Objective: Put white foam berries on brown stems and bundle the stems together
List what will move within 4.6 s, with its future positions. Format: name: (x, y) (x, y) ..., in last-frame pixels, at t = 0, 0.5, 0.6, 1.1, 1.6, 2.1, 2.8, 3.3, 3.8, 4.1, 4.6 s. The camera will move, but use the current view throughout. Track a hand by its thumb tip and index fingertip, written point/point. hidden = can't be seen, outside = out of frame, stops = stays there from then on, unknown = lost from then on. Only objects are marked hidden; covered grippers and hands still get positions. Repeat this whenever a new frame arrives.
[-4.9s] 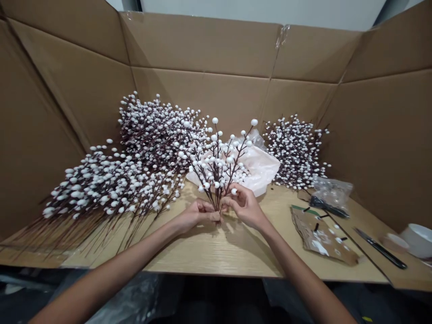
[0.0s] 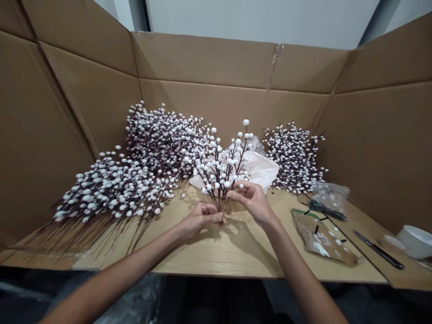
white berry stem: hidden hidden hidden hidden hidden hidden hidden (156, 201) (194, 159) (233, 165) (238, 164)
left hand: (225, 217)/(224, 222) (226, 217)/(224, 222) (227, 218)/(224, 224) (226, 217)/(224, 223) (227, 221)/(223, 227) (227, 221)/(226, 224) (221, 207)/(217, 216) (224, 215)/(224, 221) unknown
right hand: (225, 194)/(231, 192) (226, 193)/(231, 191) (225, 193)/(229, 190) (228, 192)/(235, 183) (219, 207)/(224, 209) (218, 208)/(224, 211) (159, 230)/(159, 236) (148, 217)/(147, 222) (186, 213)/(193, 206) (221, 203)/(228, 204) (220, 201)/(226, 202)

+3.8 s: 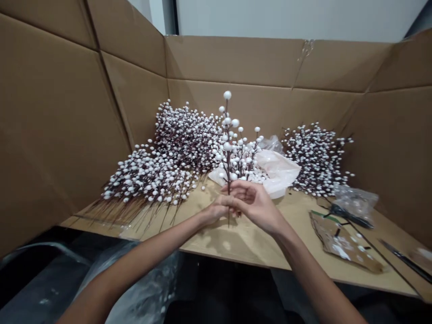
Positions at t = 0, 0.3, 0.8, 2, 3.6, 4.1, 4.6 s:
white berry stem: (228, 153) (259, 161) (263, 161) hidden hidden hidden hidden
white berry stem: hidden hidden hidden hidden (189, 181) (248, 154) (257, 154)
right hand: (221, 198)/(224, 194) (247, 194)/(252, 197) (245, 194)/(249, 195) (242, 195)/(247, 196) (194, 190)/(201, 193) (252, 193)/(252, 195) (246, 188)/(248, 192)

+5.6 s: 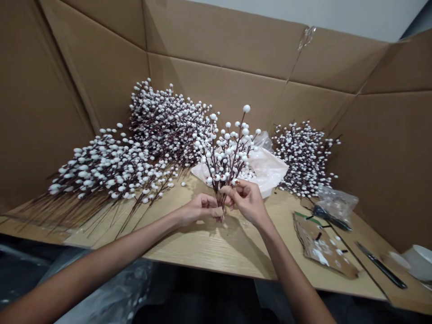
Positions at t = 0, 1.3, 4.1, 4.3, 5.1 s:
white berry stem: hidden hidden (172, 191) (196, 163) (221, 147)
right hand: (222, 189)/(228, 196) (218, 193)/(218, 199) (178, 217)/(183, 224) (208, 210)/(213, 212) (215, 180)/(219, 184)

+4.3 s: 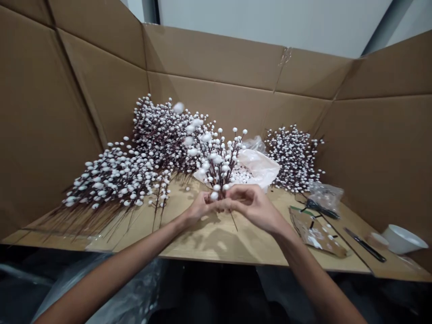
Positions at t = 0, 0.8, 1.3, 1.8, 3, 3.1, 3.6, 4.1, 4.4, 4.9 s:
white berry stem: (206, 167) (223, 152) (223, 153) hidden hidden hidden hidden hidden hidden hidden
white berry stem: (164, 196) (164, 196) (164, 196) (164, 196) (164, 196) (164, 196) (171, 189) (178, 182) (199, 148) (223, 155)
right hand: (219, 204)/(223, 205) (220, 181)/(223, 184) (221, 181)/(219, 184) (216, 182)/(214, 187) (224, 195)/(227, 196) (224, 195)/(228, 197) unknown

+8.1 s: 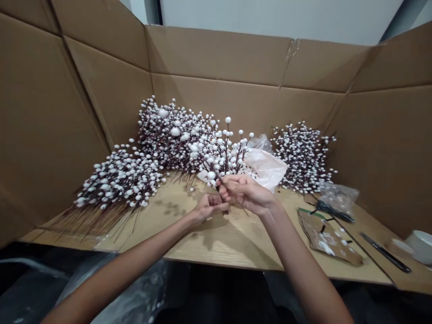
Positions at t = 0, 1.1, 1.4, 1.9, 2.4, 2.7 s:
white berry stem: (201, 157) (242, 154) (236, 157) hidden hidden hidden
right hand: (223, 187)/(219, 184) (230, 184)/(232, 185) (229, 186)/(230, 186) (226, 190)/(229, 194) (225, 189)/(229, 193) (206, 189)/(205, 187)

